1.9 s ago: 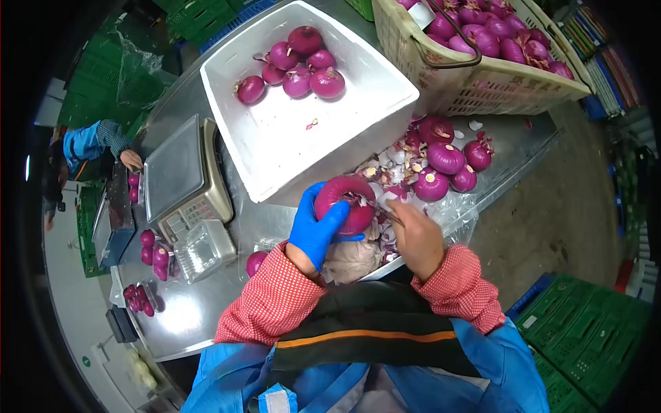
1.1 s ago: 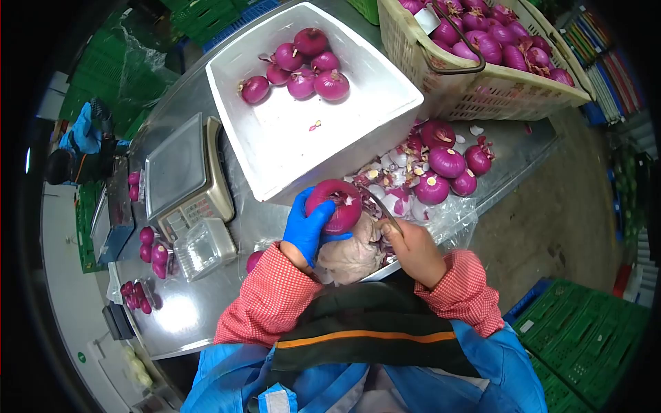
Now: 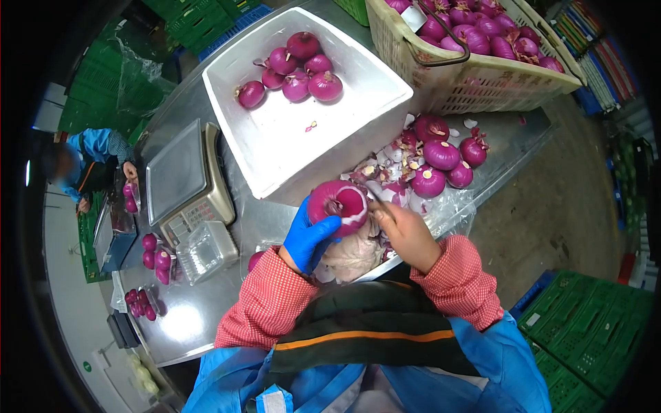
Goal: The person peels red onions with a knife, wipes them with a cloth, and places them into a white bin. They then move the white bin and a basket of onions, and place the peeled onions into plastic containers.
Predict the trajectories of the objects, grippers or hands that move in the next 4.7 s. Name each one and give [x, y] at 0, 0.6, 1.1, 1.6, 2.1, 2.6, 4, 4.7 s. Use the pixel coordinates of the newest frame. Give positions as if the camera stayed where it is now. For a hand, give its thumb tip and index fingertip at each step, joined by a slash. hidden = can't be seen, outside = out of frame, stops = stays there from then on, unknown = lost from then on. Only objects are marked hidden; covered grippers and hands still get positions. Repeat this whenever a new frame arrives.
curved knife: [378, 202] [373, 219] [395, 178] [373, 216] [384, 193] [372, 216] [367, 205] [394, 192]
left hand: [337, 218]/[337, 189] [326, 211]/[326, 187] [342, 221]/[331, 196] [332, 214]/[318, 184] [339, 226]/[324, 188] [324, 205]/[330, 186] [316, 209]/[328, 195] [329, 219]/[328, 191]
right hand: [380, 213]/[375, 206] [397, 214]/[388, 192] [391, 200]/[387, 193] [393, 214]/[386, 191] [381, 206]/[371, 209] [396, 214]/[387, 192] [381, 216]/[376, 200] [388, 207]/[384, 208]

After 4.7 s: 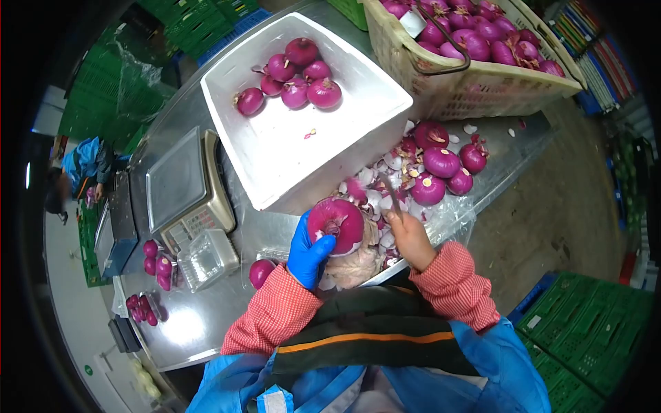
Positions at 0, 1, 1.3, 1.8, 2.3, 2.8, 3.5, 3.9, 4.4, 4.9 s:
large red onion: [336, 226] [335, 229] [345, 231] [341, 227] [335, 222] [339, 228] [346, 241] [352, 240] [355, 244] [352, 227]
curved knife: [395, 200] [365, 213] [374, 200] [348, 231] [371, 230] [378, 215] [368, 210] [370, 236] [380, 204] [378, 206]
left hand: [329, 231]/[328, 201] [329, 236]/[336, 208] [342, 232]/[346, 205] [342, 226]/[335, 207] [339, 230]/[333, 198] [349, 241]/[336, 205] [349, 254]/[345, 215] [356, 247]/[352, 214] [363, 261]/[358, 218] [351, 232]/[348, 205]
right hand: [388, 216]/[384, 217] [379, 220]/[376, 209] [370, 216]/[358, 208] [364, 223]/[364, 206] [390, 233]/[387, 214] [386, 221]/[385, 214] [370, 223]/[373, 205] [371, 239]/[370, 207] [374, 215]/[382, 208] [365, 226]/[366, 209]

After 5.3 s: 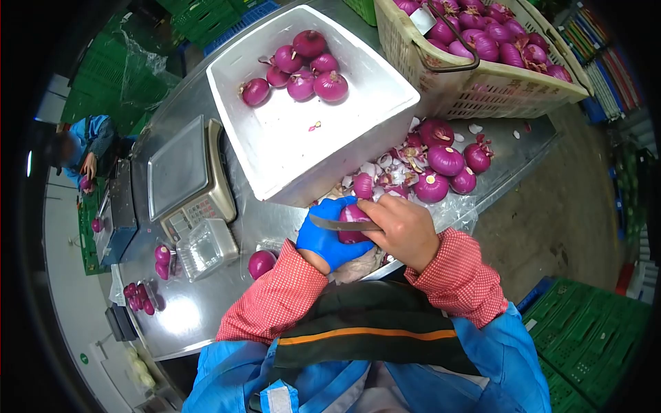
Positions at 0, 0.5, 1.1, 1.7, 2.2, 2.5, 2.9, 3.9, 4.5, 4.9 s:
large red onion: [355, 223] [349, 225] [348, 222] [349, 229] [357, 237] [355, 238] [350, 229] [286, 265] [273, 287] [203, 286]
curved knife: [349, 225] [351, 217] [376, 215] [354, 219] [372, 205] [363, 209] [356, 213] [342, 224] [300, 243] [270, 258]
red onion: [262, 264] [262, 264] [262, 264] [262, 264] [262, 264] [262, 264] [262, 264] [262, 264] [244, 294] [202, 286]
clear plastic tray: [259, 262] [259, 262] [259, 262] [259, 262] [259, 262] [259, 262] [259, 262] [259, 262] [262, 298] [202, 295]
left hand: [372, 241]/[357, 202] [361, 246]/[349, 201] [351, 246]/[341, 200] [355, 255]/[348, 207] [355, 260]/[351, 204] [361, 243]/[358, 212] [367, 253]/[338, 182] [300, 287]/[281, 239] [273, 311]/[254, 279] [210, 303]/[184, 287]
right hand: [364, 229]/[365, 206] [369, 217]/[367, 197] [365, 225]/[368, 201] [377, 227]/[372, 206] [372, 214]/[374, 201] [366, 214]/[368, 205] [371, 210]/[379, 184] [340, 243]/[346, 240] [302, 262]/[307, 260] [273, 273]/[279, 271]

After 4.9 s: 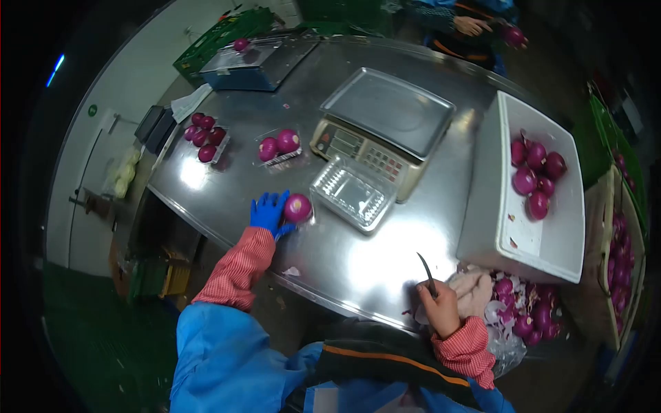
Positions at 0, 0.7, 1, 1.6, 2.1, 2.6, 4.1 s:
large red onion: [297, 208] [282, 129] stops
curved knife: [429, 276] [335, 222] [339, 216] [393, 295] [481, 316] [507, 318] [540, 322]
red onion: [309, 212] [259, 139] [263, 142] stops
red onion: [538, 204] [538, 204] [538, 204] [538, 204] [538, 204] [547, 211] [515, 305]
clear plastic tray: [292, 215] [278, 139] stops
clear plastic tray: [353, 193] [353, 193] [352, 187] [404, 251] [448, 281] stops
left hand: [291, 228]/[285, 190] [289, 145]/[273, 118] [299, 154]/[278, 127] [385, 148]/[392, 117] [537, 209]/[553, 203] [542, 224]/[555, 203] [514, 327]/[523, 279]
right hand: [420, 289]/[421, 290] [352, 228]/[357, 216] [357, 224]/[362, 216] [411, 299]/[420, 288] [487, 309]/[493, 308] [511, 313]/[517, 310] [534, 323]/[538, 312]

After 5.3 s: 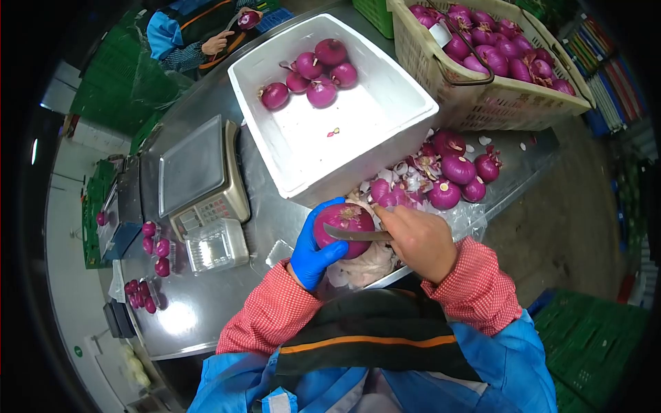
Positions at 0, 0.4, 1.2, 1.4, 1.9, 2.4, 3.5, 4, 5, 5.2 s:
curved knife: [359, 234] [367, 218] [382, 187] [383, 189] [387, 194] [389, 197] hidden [348, 237] [373, 222] [378, 221]
red onion: [344, 230] [350, 244] [349, 229] [314, 232] [322, 246] [357, 249] [335, 252] [280, 259] stops
beige cloth: [364, 263] [364, 263] [364, 263] [364, 263] [338, 232] [358, 268] [350, 233] [363, 243] stops
left hand: [345, 246]/[339, 201] [344, 262]/[349, 212] [318, 216]/[350, 211] [282, 222]/[324, 219] [312, 244]/[329, 234] [334, 237]/[351, 227] [312, 233]/[341, 234] [291, 268]/[279, 244] [343, 62]/[323, 37] [332, 29]/[326, 40]
right hand: [397, 231]/[382, 210] [404, 212]/[395, 195] [375, 205]/[362, 211] [378, 225]/[383, 210] [338, 260]/[337, 250] [370, 213]/[364, 221] [341, 241]/[343, 231] [356, 246]/[357, 233] [388, 221]/[388, 212] [390, 220]/[389, 213]

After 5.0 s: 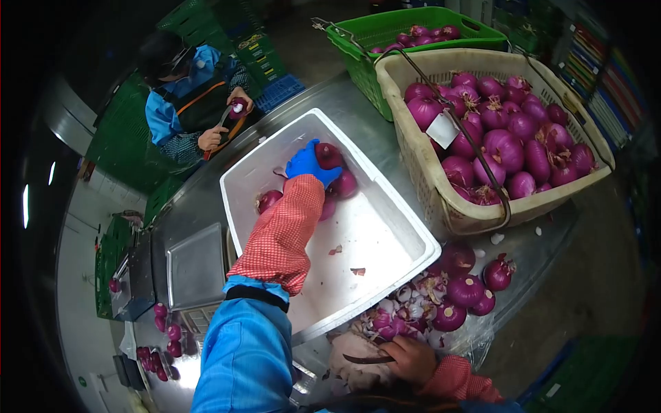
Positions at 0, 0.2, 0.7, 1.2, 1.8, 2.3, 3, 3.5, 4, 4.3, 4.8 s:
curved knife: [370, 359] [375, 359] [418, 347] [369, 379] [384, 363] [367, 387] [371, 361] [333, 370] [294, 380] [266, 383] [223, 380]
red onion: [280, 376] [279, 376] [279, 376] [279, 376] [279, 376] [279, 376] [279, 376] [263, 380] [216, 375] [198, 371] [184, 354]
dark red onion: [326, 157] [318, 157] [314, 331] [341, 391] [346, 378] [348, 399] [311, 390] [294, 389] [237, 389] [181, 360] [167, 345]
clear plastic tray: [299, 379] [299, 379] [299, 379] [299, 379] [299, 379] [299, 379] [299, 379] [279, 383] [241, 394] [195, 366] [180, 349]
left hand: [338, 172]/[315, 141] [316, 146]/[316, 150] [308, 360]/[305, 294] outside/[336, 370] [357, 407]/[339, 351] outside/[353, 374] [325, 409]/[305, 369] [299, 409]/[281, 374] [240, 401]/[221, 387] [203, 373]/[185, 370] [194, 355]/[172, 346]
right hand: [385, 357]/[385, 350] [386, 358]/[386, 352] [407, 358]/[403, 350] [389, 374]/[380, 363] [379, 382]/[375, 382] [395, 375]/[387, 366] [356, 384]/[360, 366] [330, 390]/[333, 382] [295, 394]/[299, 390] [270, 396]/[274, 391] [229, 377]/[225, 369]

